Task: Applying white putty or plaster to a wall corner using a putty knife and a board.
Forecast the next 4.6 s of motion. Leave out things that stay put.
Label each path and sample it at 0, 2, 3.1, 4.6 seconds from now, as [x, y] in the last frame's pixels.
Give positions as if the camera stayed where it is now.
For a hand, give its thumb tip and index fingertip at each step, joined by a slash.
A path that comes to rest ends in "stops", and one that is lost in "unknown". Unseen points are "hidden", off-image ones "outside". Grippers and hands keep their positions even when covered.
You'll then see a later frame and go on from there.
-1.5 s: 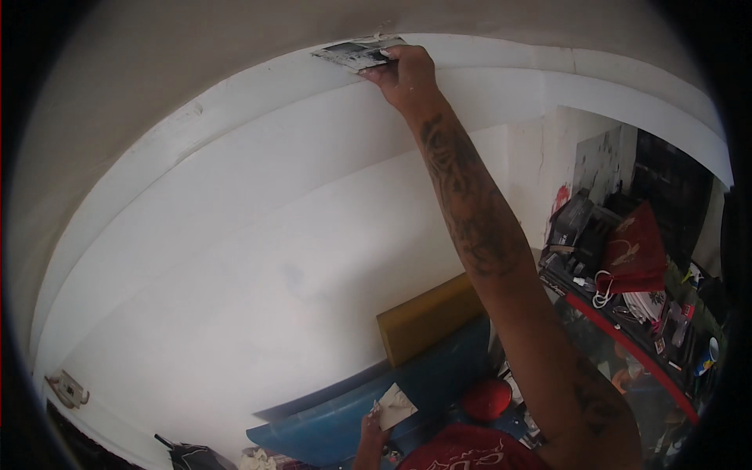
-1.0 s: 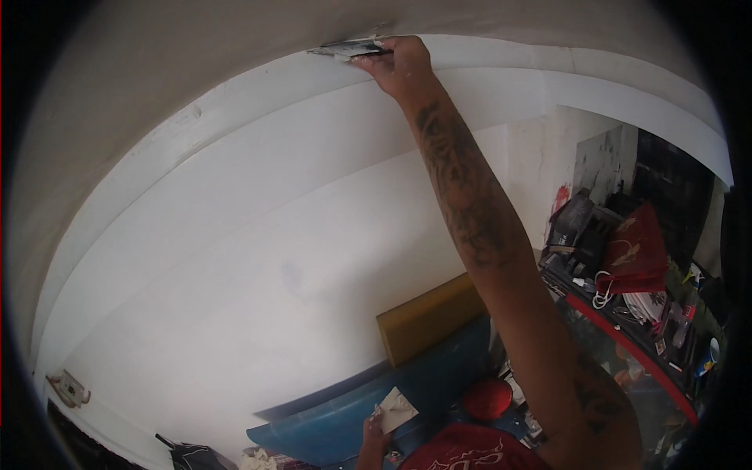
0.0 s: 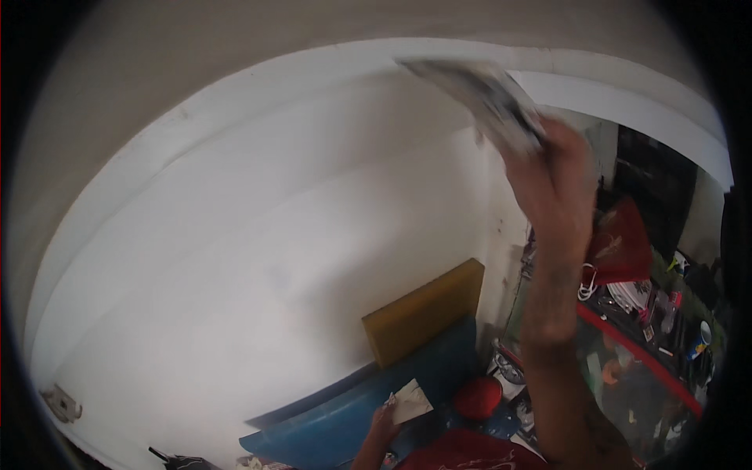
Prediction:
wide metal putty knife: [488, 99] [497, 351] [385, 67] [396, 38]
small square putty board: [409, 402] [421, 360] [402, 388] [404, 393]
left hand: [405, 419]/[396, 399] [424, 369]/[416, 355] [403, 397]/[395, 385] [405, 405]/[397, 395]
right hand: [521, 121]/[504, 108] [516, 353]/[519, 341] [404, 65]/[395, 63] [429, 31]/[411, 32]

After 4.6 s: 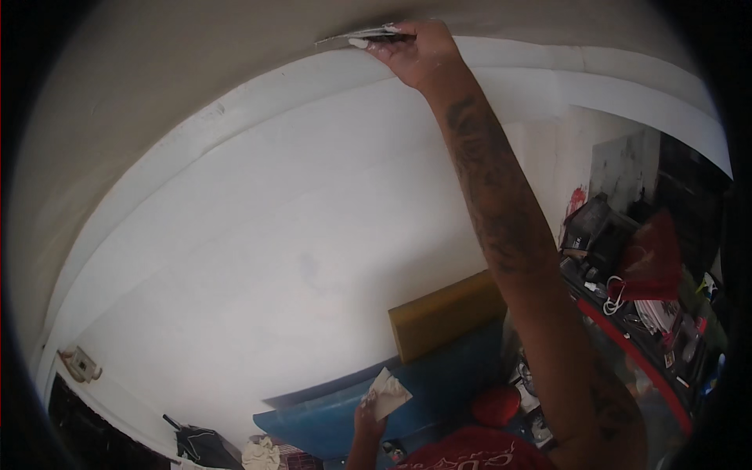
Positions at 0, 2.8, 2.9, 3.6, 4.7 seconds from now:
wide metal putty knife: [365, 35] [470, 357] [469, 358] [494, 351] [487, 363]
small square putty board: [387, 394] [437, 344] [436, 345] [425, 360] [416, 359]
left hand: [386, 406]/[379, 394] [436, 345]/[435, 338] [434, 346]/[433, 339] [412, 357]/[415, 350] [408, 366]/[409, 351]
right hand: [395, 24]/[383, 27] [481, 370]/[470, 354] [481, 370]/[471, 355] [495, 372]/[498, 359] [491, 373]/[497, 367]

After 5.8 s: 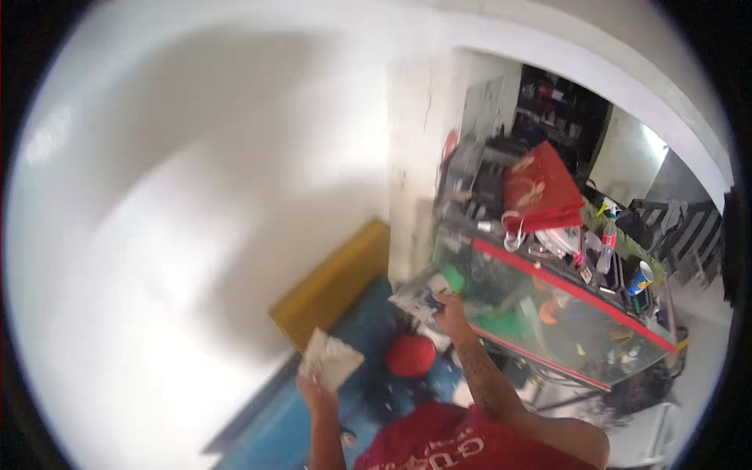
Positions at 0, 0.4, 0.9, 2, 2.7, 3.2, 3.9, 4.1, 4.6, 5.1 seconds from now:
wide metal putty knife: [419, 297] [497, 135] [474, 80] [432, 139] [438, 296] [396, 329] [339, 379] [340, 386] [365, 367] [335, 327]
small square putty board: [330, 361] [334, 365] [335, 371] [322, 386] [322, 396] [317, 409] [305, 390] [309, 389] [300, 412] [297, 426]
left hand: [317, 365]/[316, 357] [333, 369]/[329, 361] [335, 381]/[329, 370] [320, 400]/[312, 392] [331, 411]/[317, 400] [320, 425]/[307, 412] [306, 394]/[295, 385] [303, 389]/[303, 384] [302, 418]/[292, 408] [285, 430]/[286, 423]
right hand: [427, 300]/[426, 286] [498, 153]/[498, 147] [479, 96]/[481, 87] [439, 160]/[456, 136] [451, 292]/[435, 285] [396, 340]/[395, 315] [364, 378]/[339, 376] [361, 388]/[340, 388] [376, 356]/[366, 348] [351, 329]/[342, 313]

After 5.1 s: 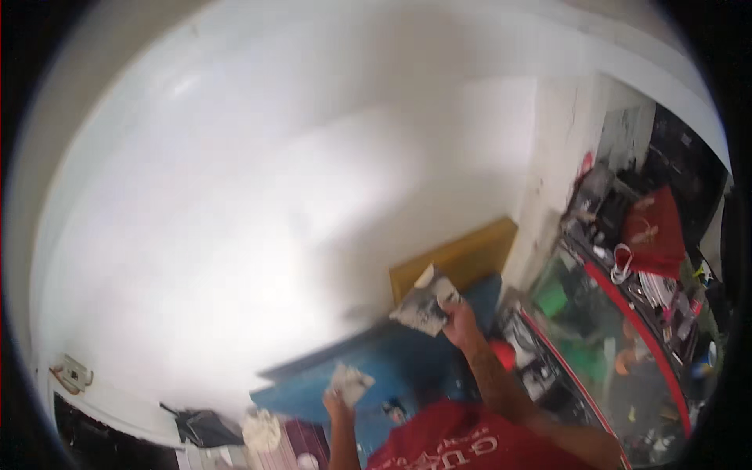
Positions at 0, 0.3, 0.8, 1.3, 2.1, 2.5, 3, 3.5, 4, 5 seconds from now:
wide metal putty knife: [425, 301] [401, 159] [308, 4] [299, 4] outside outside outside [371, 25] [325, 1] outside
small square putty board: [349, 385] [360, 366] [359, 376] [357, 386] [351, 405] [351, 409] [352, 406] [367, 403] [369, 394] [356, 408]
left hand: [337, 384]/[340, 379] [355, 373]/[351, 367] [347, 379]/[347, 372] [342, 388]/[345, 380] [342, 408]/[341, 399] [337, 413]/[339, 403] [341, 408]/[342, 399] [357, 407]/[359, 397] [360, 398]/[357, 389] [350, 412]/[347, 403]
right hand: [439, 308]/[436, 291] [428, 183]/[426, 154] outside outside outside outside outside [398, 32]/[393, 25] outside outside

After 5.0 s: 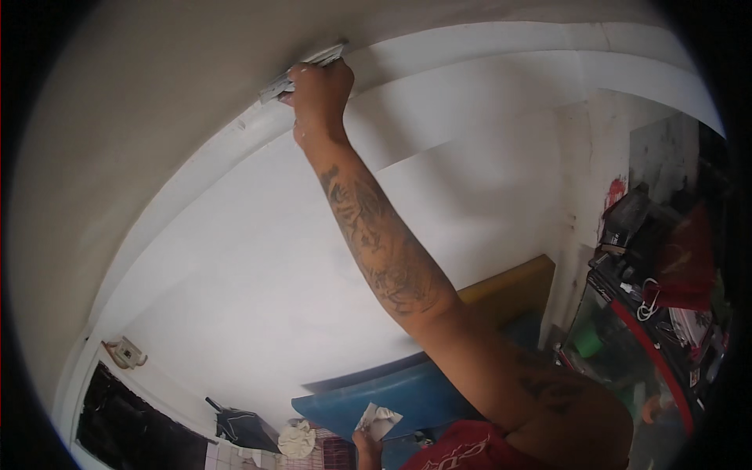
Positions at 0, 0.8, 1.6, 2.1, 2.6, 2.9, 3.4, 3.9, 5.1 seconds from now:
wide metal putty knife: [304, 70] [338, 84] [320, 68] [262, 71] [292, 96] [288, 92] [291, 81] [232, 84] [311, 69]
left hand: [372, 424]/[371, 416] [382, 434]/[377, 428] [384, 437]/[376, 427] [374, 432]/[369, 424] [381, 438]/[375, 432] [382, 440]/[374, 433] [379, 442]/[373, 434] [375, 438]/[373, 431] [378, 435]/[376, 429]
right hand: [296, 68]/[300, 55] [339, 83]/[346, 69] [317, 62]/[322, 56] [252, 100]/[294, 50] [297, 88]/[311, 75] [300, 81]/[314, 75] [288, 78]/[309, 66] [202, 127]/[276, 53] [319, 59]/[323, 56]

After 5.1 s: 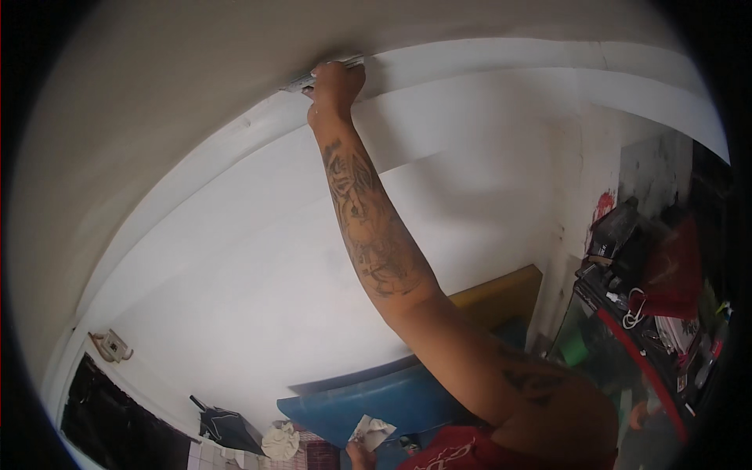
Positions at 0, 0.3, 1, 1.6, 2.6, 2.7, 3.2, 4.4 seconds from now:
wide metal putty knife: [323, 73] [295, 64] [390, 316] [384, 380] [380, 393] [381, 393] [410, 370] [419, 374]
small square putty board: [371, 432] [364, 425] [347, 383] [357, 393] [360, 390] [363, 388] [393, 391] [395, 381]
left hand: [366, 436]/[365, 430] [363, 425]/[359, 418] [328, 387]/[333, 376] [345, 395]/[348, 386] [355, 391]/[359, 389] [353, 389]/[357, 387] [380, 391]/[390, 390] [384, 376]/[395, 372]
right hand: [332, 64]/[335, 61] [285, 76]/[331, 47] [394, 333]/[394, 316] [400, 386]/[379, 381] [395, 399]/[379, 394] [399, 398]/[383, 395] [414, 372]/[412, 354] [435, 386]/[408, 379]

